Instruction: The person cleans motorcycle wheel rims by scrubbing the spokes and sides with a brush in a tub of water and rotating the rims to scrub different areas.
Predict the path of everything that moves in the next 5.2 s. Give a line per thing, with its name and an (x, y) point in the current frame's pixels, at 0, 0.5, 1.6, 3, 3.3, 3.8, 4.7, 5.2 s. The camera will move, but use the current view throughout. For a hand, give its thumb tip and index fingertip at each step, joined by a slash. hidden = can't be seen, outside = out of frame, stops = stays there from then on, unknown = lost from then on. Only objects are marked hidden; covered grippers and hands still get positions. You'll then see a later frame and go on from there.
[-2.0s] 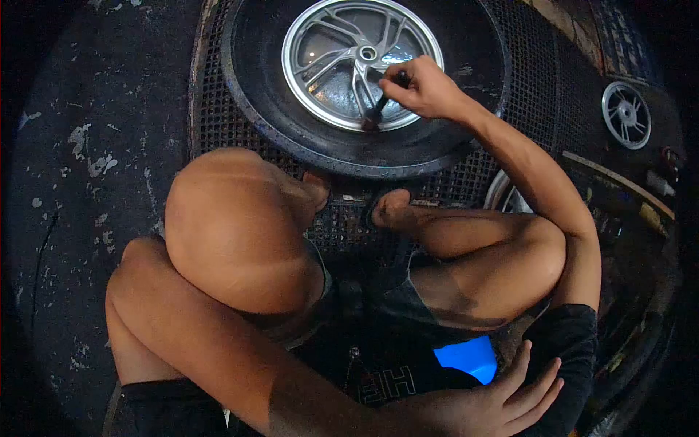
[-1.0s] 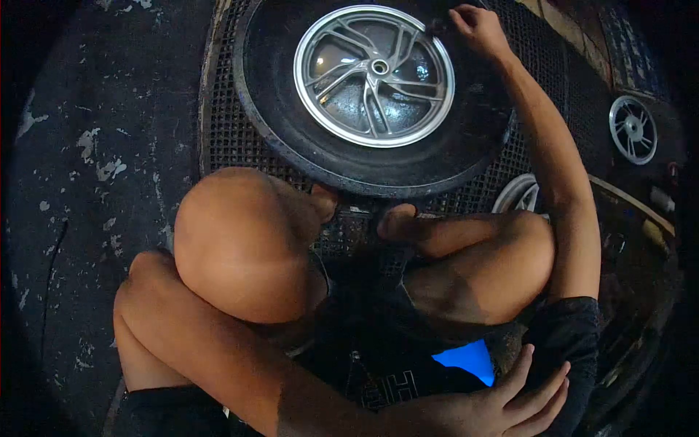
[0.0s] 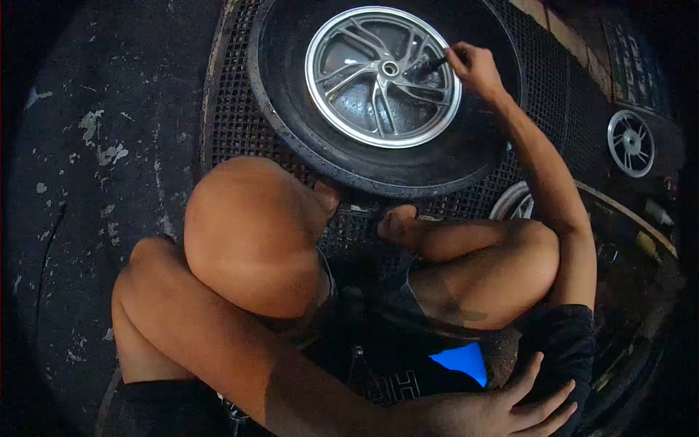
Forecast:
small black-handled brush: (439, 63) (403, 44) (401, 80) (410, 91) (403, 118) (414, 94) (420, 68) (437, 70)
right hand: (444, 52)/(448, 50) (415, 38)/(418, 33) (411, 77)/(410, 74) (419, 94)/(418, 89) (412, 115)/(412, 111) (425, 92)/(423, 86) (430, 64)/(434, 62) (450, 59)/(450, 61)

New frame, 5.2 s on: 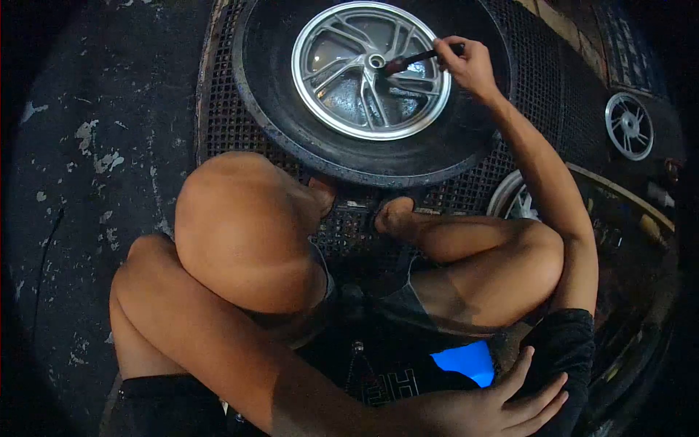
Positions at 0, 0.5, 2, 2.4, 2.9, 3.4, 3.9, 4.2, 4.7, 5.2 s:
small black-handled brush: (421, 58) (422, 57) (377, 4) (324, 37) (359, 106) (442, 103) (437, 46) (425, 56) (418, 37) (419, 34)
right hand: (432, 45)/(433, 48) (433, 45)/(437, 47) (380, 6)/(383, 2) (334, 42)/(328, 35) (382, 103)/(371, 98) (459, 94)/(450, 88) (445, 42)/(444, 34) (428, 58)/(426, 52) (431, 32)/(435, 30) (425, 24)/(430, 23)

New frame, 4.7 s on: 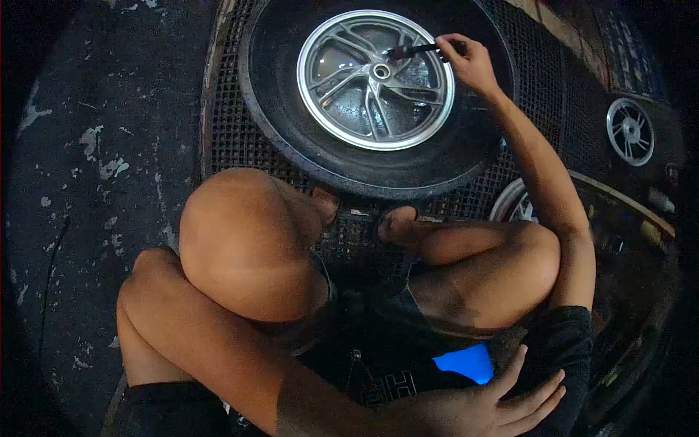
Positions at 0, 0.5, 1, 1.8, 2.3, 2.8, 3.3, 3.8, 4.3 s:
small black-handled brush: (423, 48) (424, 45) (430, 52) (432, 29) (443, 39) (435, 47) (428, 63) (434, 75) (428, 57)
right hand: (436, 43)/(440, 41) (430, 36)/(435, 34) (443, 40)/(447, 40) (435, 25)/(439, 22) (450, 35)/(454, 32) (441, 49)/(444, 42) (432, 59)/(437, 55) (434, 68)/(438, 64) (439, 46)/(444, 48)

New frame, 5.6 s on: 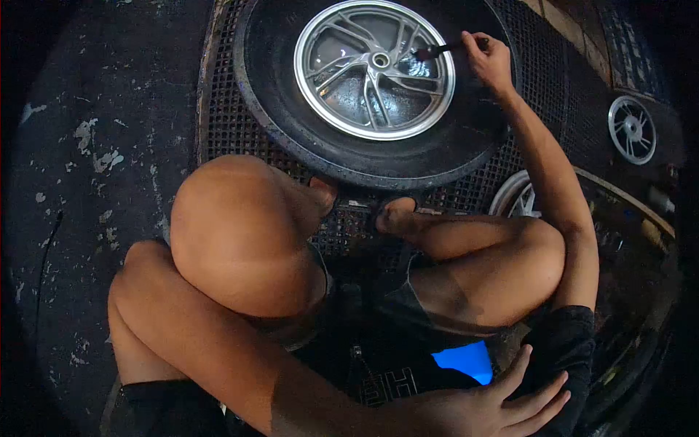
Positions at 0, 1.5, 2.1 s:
small black-handled brush: (448, 47) (412, 85) (420, 74)
right hand: (461, 36)/(463, 40) (414, 88)/(414, 83) (427, 66)/(428, 63)

